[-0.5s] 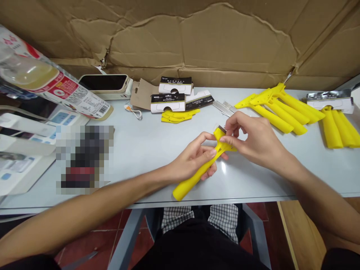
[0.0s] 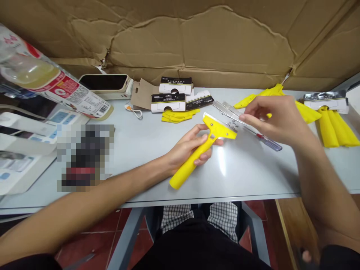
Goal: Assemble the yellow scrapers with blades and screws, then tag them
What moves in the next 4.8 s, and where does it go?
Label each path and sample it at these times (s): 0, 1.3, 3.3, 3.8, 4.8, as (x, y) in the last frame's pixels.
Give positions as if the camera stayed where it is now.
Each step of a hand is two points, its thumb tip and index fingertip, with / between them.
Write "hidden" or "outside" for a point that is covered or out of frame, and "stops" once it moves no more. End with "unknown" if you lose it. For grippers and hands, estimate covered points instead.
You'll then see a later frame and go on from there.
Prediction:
small screwdriver with translucent handle: (265, 140) (239, 133) (224, 108) (222, 102) (221, 106)
left hand: (211, 135)/(209, 129) (212, 135)/(208, 129) (207, 130)/(205, 125) stops
right hand: (237, 118)/(245, 120) (235, 136)/(235, 135) (224, 108)/(224, 118) (224, 101)/(223, 104) (227, 107)/(224, 102)

